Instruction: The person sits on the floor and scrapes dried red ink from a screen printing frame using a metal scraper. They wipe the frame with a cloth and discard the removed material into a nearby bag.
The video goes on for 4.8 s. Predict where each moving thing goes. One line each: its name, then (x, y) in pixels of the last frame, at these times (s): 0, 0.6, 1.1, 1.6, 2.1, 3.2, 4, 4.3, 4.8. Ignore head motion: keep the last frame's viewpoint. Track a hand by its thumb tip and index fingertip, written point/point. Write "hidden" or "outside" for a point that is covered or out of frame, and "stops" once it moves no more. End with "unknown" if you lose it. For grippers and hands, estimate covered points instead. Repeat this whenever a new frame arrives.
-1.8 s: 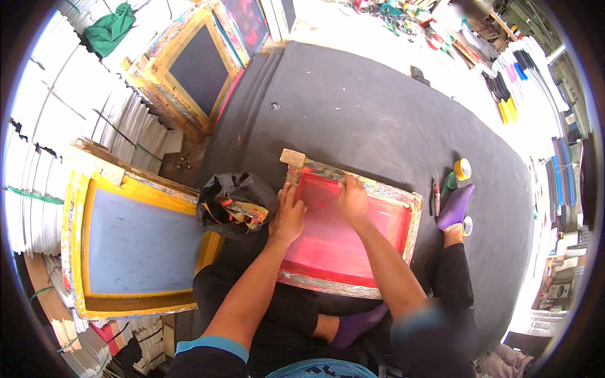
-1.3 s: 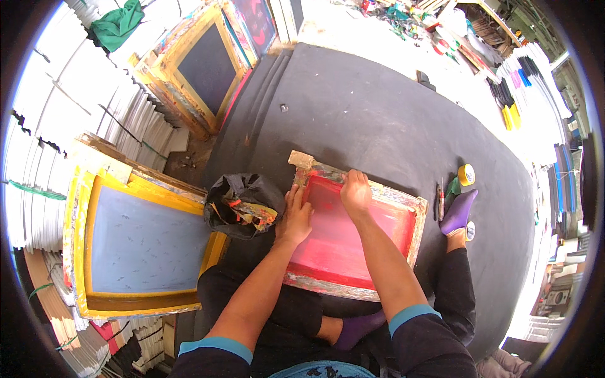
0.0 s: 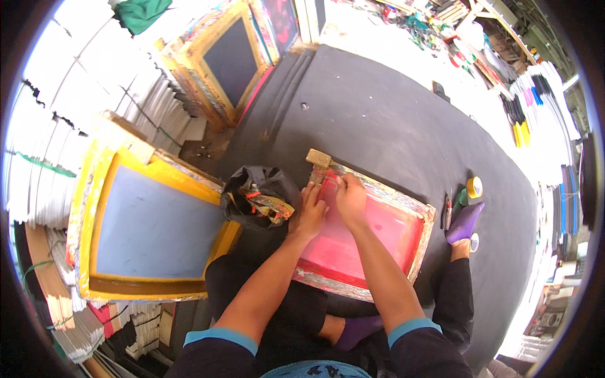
black plastic bag: (260, 197) (265, 184) (271, 186) (262, 195) stops
left hand: (326, 208)/(323, 206) (245, 196)/(243, 188) (253, 188)/(249, 185) (280, 205)/(276, 202) (279, 242)/(276, 239) (295, 234)/(293, 230) (344, 254)/(341, 241) (339, 254)/(336, 240) (337, 254)/(334, 240)
right hand: (340, 179)/(342, 181) (260, 200)/(260, 196) (270, 203)/(273, 200) (292, 214)/(292, 210) (297, 258)/(300, 255) (302, 257)/(311, 255) (391, 238)/(394, 236) (425, 219)/(428, 219) (427, 215)/(429, 217)

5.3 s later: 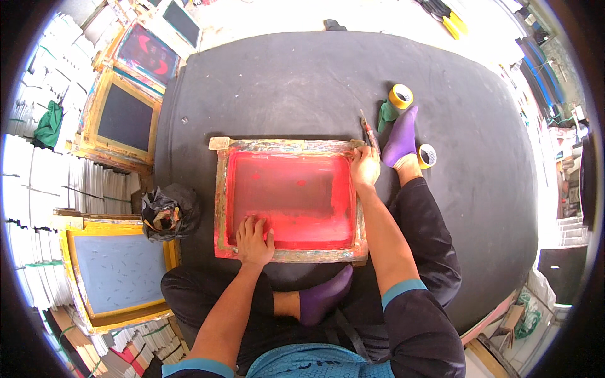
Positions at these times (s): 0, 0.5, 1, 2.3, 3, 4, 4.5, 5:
red ink-stained tape strip: (343, 160) (343, 160) (345, 161) (347, 163) (339, 163) (304, 189) (284, 203) (267, 218)
left hand: (271, 231)/(262, 219) (320, 192)/(316, 186) (343, 157)/(342, 159) (344, 157)/(342, 165) (337, 160)/(336, 168) (294, 176)/(305, 171) (263, 180)/(270, 186) (260, 210)/(268, 216)
right hand: (357, 150)/(360, 151) (368, 159)/(370, 158) (361, 160)/(365, 158) (357, 158)/(365, 156) (356, 155)/(365, 151) (359, 154)/(367, 151) (359, 154)/(367, 152) (311, 162)/(319, 158)

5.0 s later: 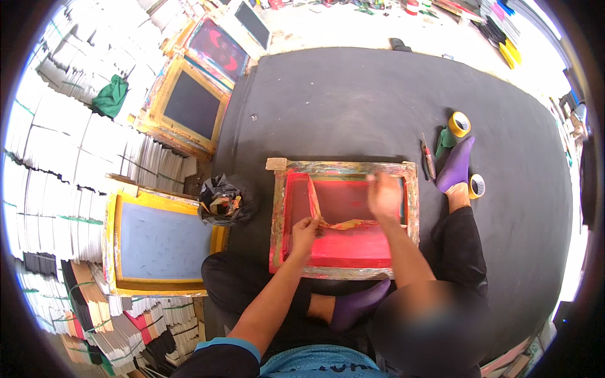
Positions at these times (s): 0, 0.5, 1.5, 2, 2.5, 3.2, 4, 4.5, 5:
red ink-stained tape strip: (321, 223) (345, 214) (355, 256) (367, 233) (366, 229) (401, 234) (423, 228) (397, 281) (372, 288)
left hand: (316, 215)/(322, 221) (288, 216)/(283, 202) (286, 212)/(283, 198) (282, 211)/(275, 200) (281, 212)/(277, 201) (278, 210)/(273, 198) (400, 226)/(395, 221) (379, 271)/(378, 269) (343, 281)/(342, 277)
right hand: (371, 177)/(378, 174) (313, 184)/(318, 184) (355, 262)/(347, 253) (384, 243)/(385, 233) (298, 238)/(298, 231) (400, 237)/(410, 232) (414, 217)/(421, 218) (410, 211)/(421, 209) (413, 210)/(424, 205)

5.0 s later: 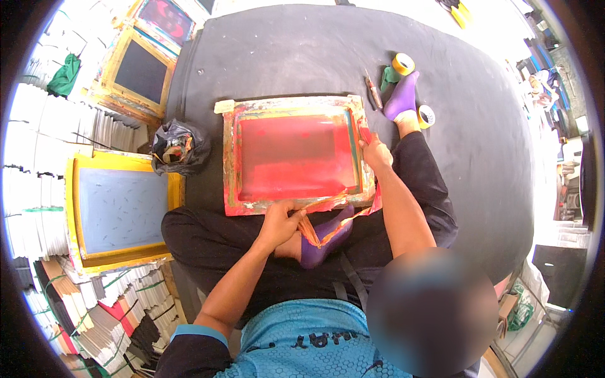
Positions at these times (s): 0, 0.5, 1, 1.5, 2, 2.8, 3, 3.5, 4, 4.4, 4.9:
red ink-stained tape strip: (336, 219) (331, 208) (329, 203) (322, 206) (260, 176) (269, 150) (285, 179) (274, 195) (246, 191) (250, 174) (251, 185)
left hand: (304, 212)/(302, 209) (302, 183)/(302, 177) (288, 197)/(283, 202) (292, 205)/(286, 205) (294, 205)/(288, 204) (287, 208)/(283, 206) (244, 203)/(231, 197) (245, 207)/(228, 199) (246, 206)/(227, 194) (246, 204)/(228, 193) (228, 186)/(225, 187)
right hand: (362, 140)/(373, 136) (340, 196)/(340, 186) (341, 185)/(345, 183) (324, 185)/(329, 182) (236, 154)/(241, 154) (266, 117)/(265, 122) (292, 163)/(299, 156) (276, 199)/(291, 193) (231, 177)/(242, 177) (243, 155)/(249, 160) (250, 180)/(253, 179)

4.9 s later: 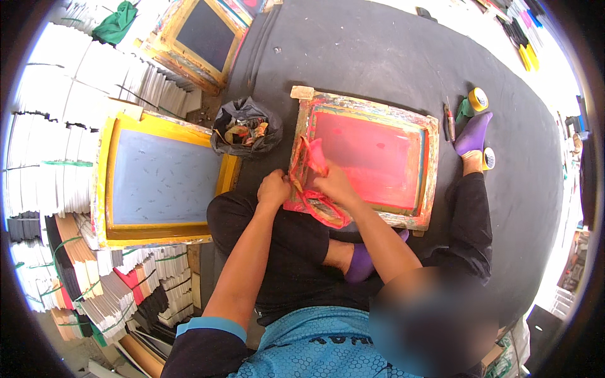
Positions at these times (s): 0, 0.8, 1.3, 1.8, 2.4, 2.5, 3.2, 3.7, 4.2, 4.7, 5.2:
red ink-stained tape strip: (314, 184) (352, 121) (378, 139) (386, 168) (384, 174) (391, 174) (380, 180) (354, 189) (314, 185) (257, 139) (242, 132)
left hand: (287, 178)/(283, 178) (285, 167)/(282, 171) (285, 158)/(282, 157) (365, 150)/(394, 141) (347, 146)/(366, 159) (352, 145)/(370, 159) (372, 166)/(377, 164) (347, 174)/(355, 161) (310, 178)/(311, 161) (240, 142)/(237, 147) (236, 150)/(233, 152)
right hand: (315, 179)/(317, 178) (374, 102)/(370, 106) (375, 127)/(384, 148) (394, 159)/(392, 165) (406, 190)/(418, 172) (418, 188)/(421, 171) (399, 181)/(381, 178) (362, 175)/(370, 161) (305, 190)/(314, 180) (260, 134)/(266, 126) (249, 142)/(247, 134)

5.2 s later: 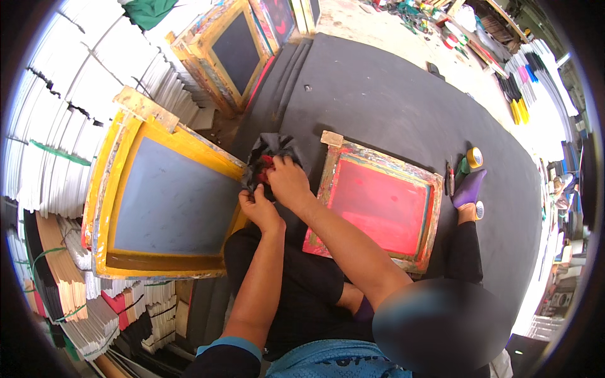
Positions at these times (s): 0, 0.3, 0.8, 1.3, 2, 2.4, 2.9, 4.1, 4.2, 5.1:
red ink-stained tape strip: (268, 167) (268, 168) (279, 172) stops
left hand: (259, 185)/(252, 186) (250, 187)/(251, 189) (323, 202)/(310, 186) (324, 207)/(311, 188) (325, 206)/(311, 188) (325, 206)/(313, 188) (325, 206)/(312, 189) (326, 207)/(312, 190) (326, 207)/(312, 189) (292, 185)/(294, 186)
right hand: (273, 179)/(272, 171) (274, 183)/(274, 176) (347, 183)/(348, 182) (342, 169)/(343, 167) (338, 166)/(341, 166) (339, 166)/(342, 167) (333, 169)/(335, 167) (339, 168)/(341, 167) (339, 168)/(341, 166) (299, 201)/(303, 197)

